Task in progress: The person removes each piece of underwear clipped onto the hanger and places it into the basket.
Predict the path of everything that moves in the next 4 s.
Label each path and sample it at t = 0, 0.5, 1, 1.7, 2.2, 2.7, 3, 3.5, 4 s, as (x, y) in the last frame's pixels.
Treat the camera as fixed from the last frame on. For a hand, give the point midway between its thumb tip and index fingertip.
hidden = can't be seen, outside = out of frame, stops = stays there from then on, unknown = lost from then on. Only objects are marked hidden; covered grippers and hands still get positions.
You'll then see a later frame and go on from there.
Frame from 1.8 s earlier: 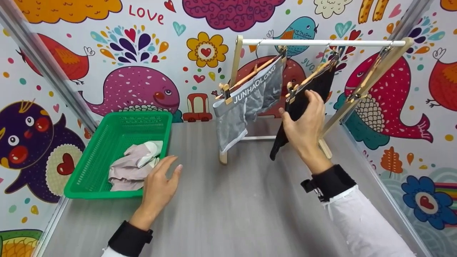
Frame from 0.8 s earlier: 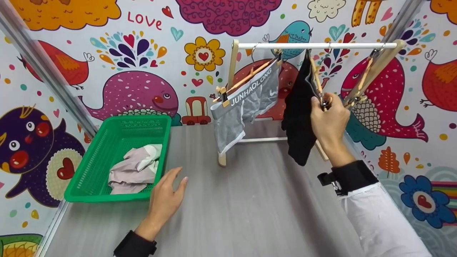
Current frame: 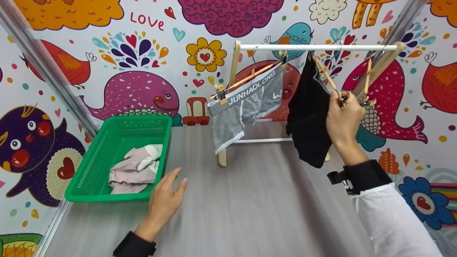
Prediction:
black pinstriped underwear: (309, 116) (319, 118) (316, 129) (323, 140) (318, 153) (309, 166) (303, 172) (292, 178) (285, 186)
wooden clip hanger: (328, 76) (337, 78) (335, 93) (342, 105) (330, 121) (319, 135) (311, 142) (301, 149) (295, 157)
left hand: (183, 178) (183, 178) (184, 178) (190, 168) (196, 166) (200, 164) (205, 163) (216, 158) (223, 153)
right hand: (336, 96) (349, 99) (357, 118) (377, 135) (375, 146) (365, 157) (357, 162) (349, 168) (342, 173)

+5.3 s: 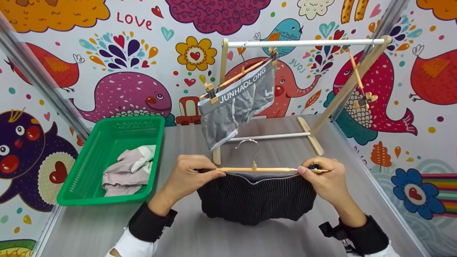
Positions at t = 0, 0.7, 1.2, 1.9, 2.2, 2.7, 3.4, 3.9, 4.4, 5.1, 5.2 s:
black pinstriped underwear: (256, 198) (249, 198) (245, 196) (246, 194) (248, 194) (243, 202) (223, 214) stops
wooden clip hanger: (254, 169) (252, 168) (249, 167) (252, 164) (254, 164) (256, 166) (258, 166) (259, 168) (262, 169) stops
right hand: (300, 173) (295, 166) (295, 158) (296, 156) (298, 156) (299, 158) (297, 157) (287, 166) (284, 172) (288, 175) (290, 175)

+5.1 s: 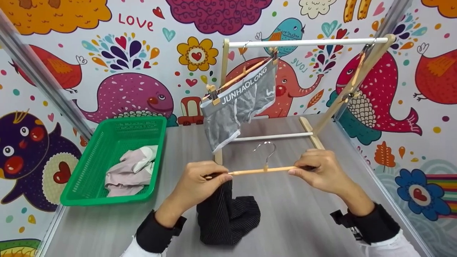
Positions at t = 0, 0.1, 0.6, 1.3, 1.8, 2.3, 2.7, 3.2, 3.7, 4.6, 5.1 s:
wooden clip hanger: (266, 170) (267, 169) (271, 168) (269, 169) (269, 169) (270, 169) (270, 169) (274, 165) (277, 161) (283, 152) (283, 150)
left hand: (231, 179) (230, 176) (224, 170) (222, 173) (222, 173) (223, 173) (223, 172) (222, 177) (222, 185) (227, 208) (229, 221)
right hand: (289, 176) (291, 175) (295, 174) (294, 175) (296, 175) (296, 176) (295, 177) (299, 176) (302, 173) (308, 167) (308, 166)

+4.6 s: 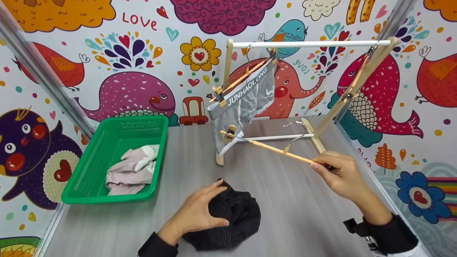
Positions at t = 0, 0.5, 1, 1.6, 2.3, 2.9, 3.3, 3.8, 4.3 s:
wooden clip hanger: (286, 153) (285, 151) (289, 146) (307, 129) (317, 120) (328, 108) (332, 103) (328, 90) (328, 78)
left hand: (228, 208) (230, 222) (227, 222) (224, 219) (221, 218) (218, 216) (220, 217) (221, 215) (221, 211)
right hand: (310, 168) (310, 167) (313, 163) (331, 152) (341, 144) (348, 129) (347, 119) (342, 107) (340, 95)

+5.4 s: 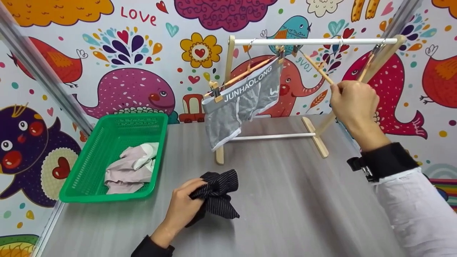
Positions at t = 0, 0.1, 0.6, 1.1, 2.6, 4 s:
black pinstriped underwear: (216, 193) (212, 192) (193, 183) (175, 179) (131, 142) (118, 126)
left hand: (207, 191) (203, 190) (184, 179) (162, 175) (113, 138) (101, 128)
right hand: (334, 88) (333, 89) (330, 91) (332, 93) (331, 106) (329, 116)

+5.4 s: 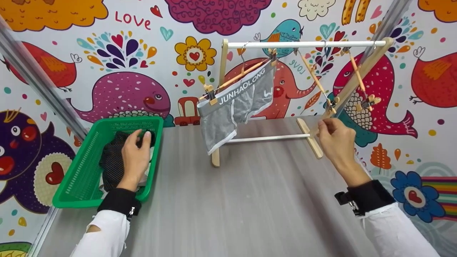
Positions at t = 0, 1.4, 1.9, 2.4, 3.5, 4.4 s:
gray lettered boxer briefs: (236, 104) (236, 104) (238, 105) (241, 110) (246, 111) (253, 109)
wooden clip hanger: (241, 74) (241, 74) (242, 75) (242, 76) (247, 80) (253, 76)
left hand: (145, 134) (206, 143) (219, 151) (223, 156) (222, 162) (218, 162)
right hand: (319, 124) (299, 127) (288, 127) (279, 126) (260, 102) (271, 96)

